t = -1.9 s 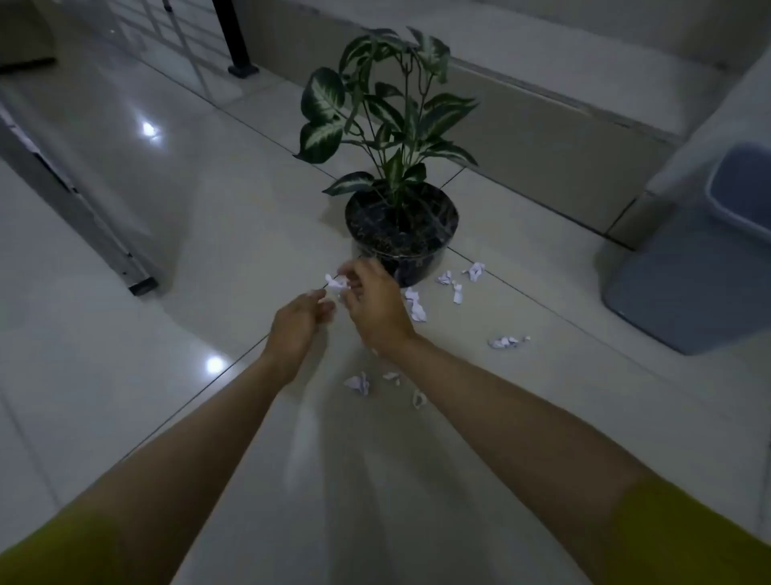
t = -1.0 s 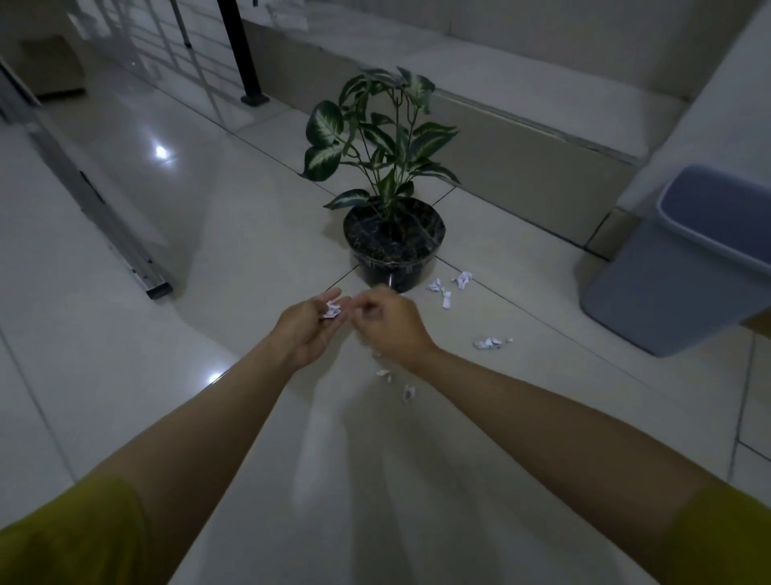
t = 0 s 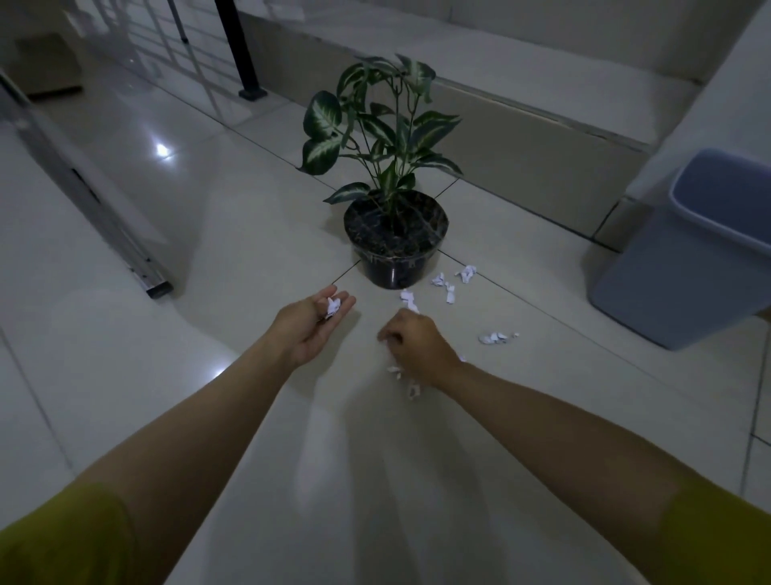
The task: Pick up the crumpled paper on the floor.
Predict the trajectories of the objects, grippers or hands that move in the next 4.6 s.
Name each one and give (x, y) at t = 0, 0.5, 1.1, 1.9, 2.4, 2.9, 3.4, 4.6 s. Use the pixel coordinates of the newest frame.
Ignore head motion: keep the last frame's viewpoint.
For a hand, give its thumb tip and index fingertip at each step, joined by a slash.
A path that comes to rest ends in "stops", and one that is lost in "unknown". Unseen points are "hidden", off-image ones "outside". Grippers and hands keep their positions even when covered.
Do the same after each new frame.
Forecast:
crumpled white paper scraps: (333, 308) (361, 295) (337, 329) (369, 329) (369, 318) (384, 312) (370, 327) (380, 333)
left hand: (329, 306)/(338, 291) (356, 270)/(398, 274) (335, 326)/(345, 314) (370, 323)/(375, 313) (369, 312)/(380, 296) (387, 295)/(404, 282) (371, 315)/(369, 305) (381, 320)/(386, 316)
right hand: (395, 333)/(381, 331) (376, 284)/(365, 268) (409, 372)/(393, 374) (407, 327)/(397, 327) (409, 314)/(403, 306) (406, 298)/(385, 287) (411, 315)/(405, 287) (422, 330)/(405, 296)

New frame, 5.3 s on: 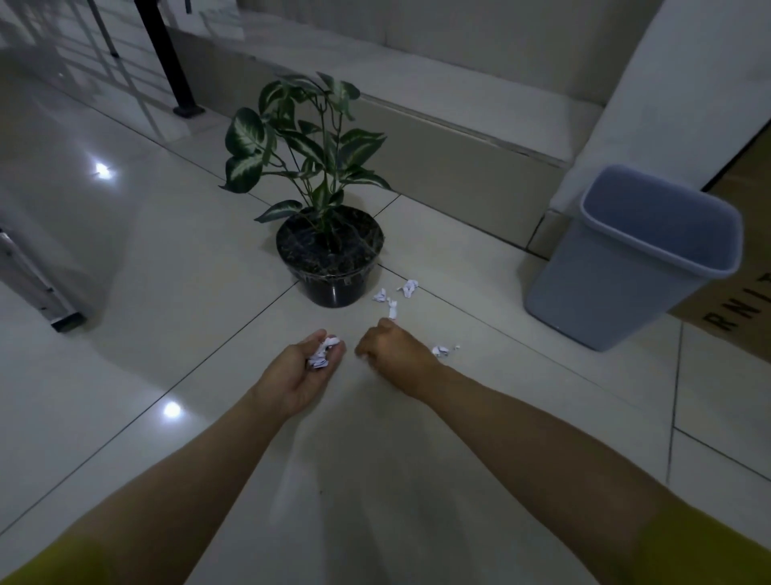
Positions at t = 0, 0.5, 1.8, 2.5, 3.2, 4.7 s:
crumpled white paper scraps: (322, 355) (335, 337) (348, 364) (347, 362) (345, 366) (346, 357)
left hand: (322, 340)/(329, 333) (336, 306)/(355, 307) (352, 343)/(361, 334) (352, 343)/(362, 334) (351, 345)/(362, 336) (354, 340)/(366, 327)
right hand: (373, 343)/(354, 340) (353, 326)/(341, 321) (423, 360)/(404, 351) (439, 353)/(432, 343) (392, 313)/(374, 285) (400, 297)/(403, 282)

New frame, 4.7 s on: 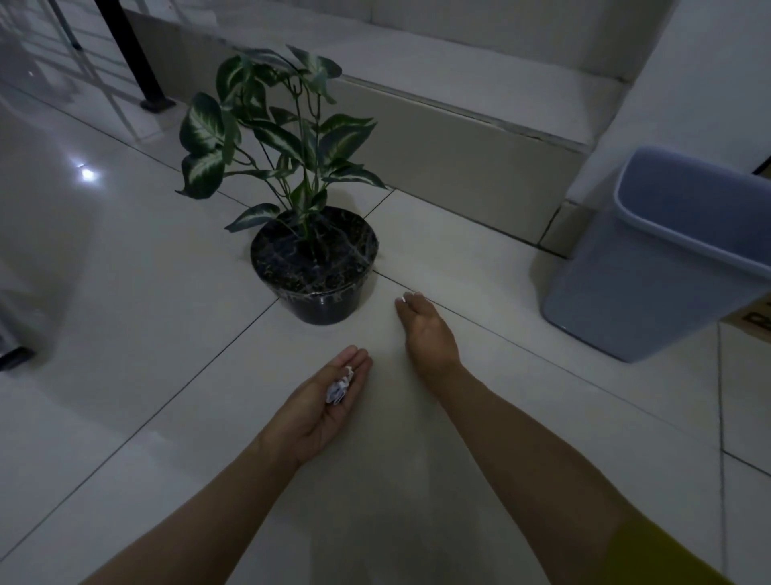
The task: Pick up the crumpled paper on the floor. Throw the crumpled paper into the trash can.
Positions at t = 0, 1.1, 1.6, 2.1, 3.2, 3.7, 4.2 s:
crumpled white paper scraps: (340, 387) (368, 332) (367, 331) (360, 345) (421, 316) hidden hidden
left hand: (348, 367)/(362, 349) (348, 319)/(365, 291) (351, 307)/(384, 287) (360, 319)/(387, 298) (407, 289)/(432, 275) unknown
right hand: (399, 310)/(403, 291) (376, 316)/(365, 304) (368, 301)/(351, 293) (387, 311)/(378, 280) (435, 290)/(431, 279) unknown

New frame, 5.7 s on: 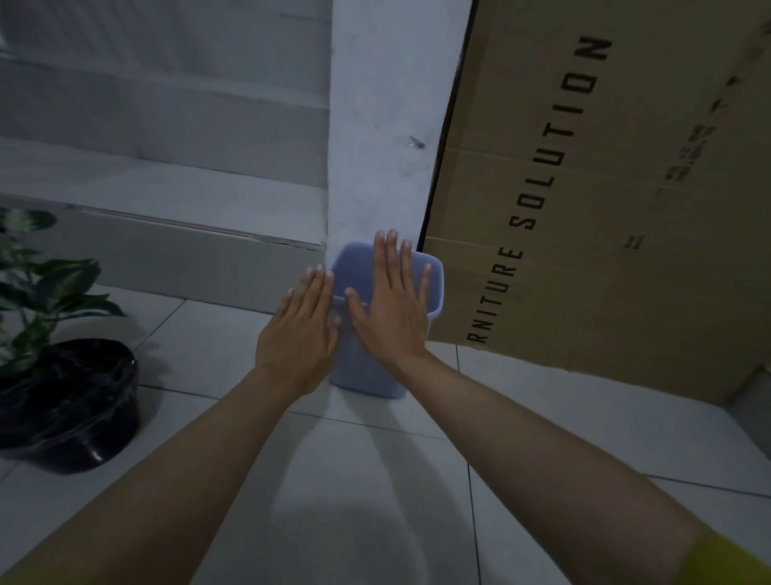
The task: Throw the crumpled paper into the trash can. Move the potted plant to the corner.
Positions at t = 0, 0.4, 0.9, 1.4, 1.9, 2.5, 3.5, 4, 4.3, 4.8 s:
leafy plant in black pot: (42, 362) (42, 362) (42, 362) (42, 362) (42, 362) (55, 372) (81, 374) (88, 372) (92, 348) (113, 300)
left hand: (335, 311)/(324, 265) (255, 335)/(229, 287) (95, 397)/(49, 353) (7, 438)/outside outside outside outside/(45, 409) (9, 439)/(64, 408) (1, 415)/(61, 393) (21, 383)/(82, 356)
right hand: (350, 285)/(384, 233) (272, 321)/(303, 258) (155, 380)/(192, 310) (77, 425)/(117, 360) (61, 408)/(116, 353) (108, 410)/(128, 374) (161, 376)/(137, 393) (170, 390)/(153, 410) (173, 373)/(149, 383) (194, 348)/(149, 349)

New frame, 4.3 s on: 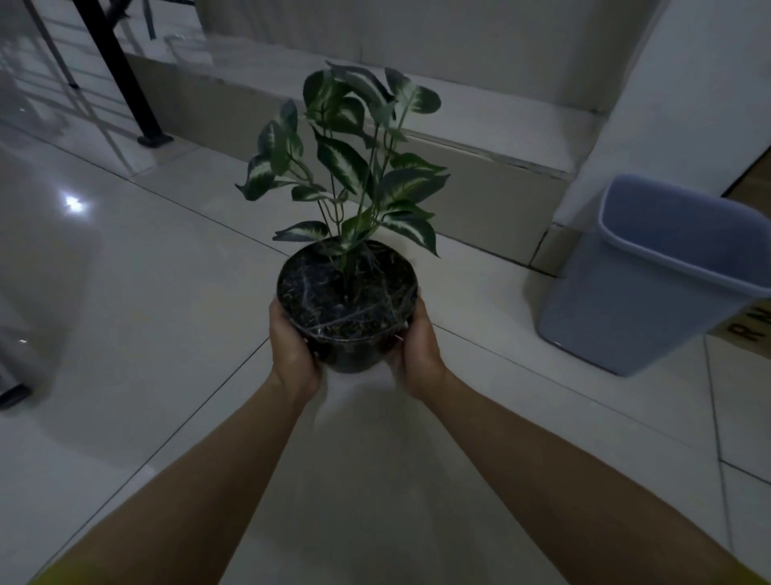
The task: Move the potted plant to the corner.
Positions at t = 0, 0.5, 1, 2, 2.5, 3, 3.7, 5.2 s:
leafy plant in black pot: (348, 246) (387, 201) (489, 134) outside hidden hidden outside outside
left hand: (292, 289)/(335, 282) (323, 266)/(357, 252) (399, 218)/(446, 197) outside outside outside outside outside
right hand: (412, 286)/(381, 290) (455, 267)/(415, 258) (575, 228)/(528, 215) unknown

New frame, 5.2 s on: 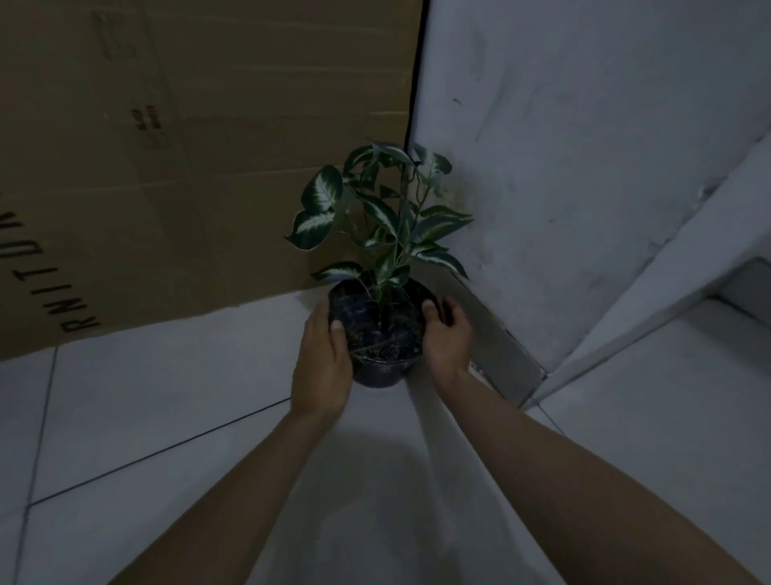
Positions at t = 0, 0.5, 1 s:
leafy plant in black pot: (382, 286) (385, 280) (386, 259)
left hand: (336, 317)/(332, 292) (362, 362)/(355, 319) (373, 335)/(361, 292)
right hand: (431, 298)/(442, 295) (399, 373)/(397, 334) (400, 334)/(404, 298)

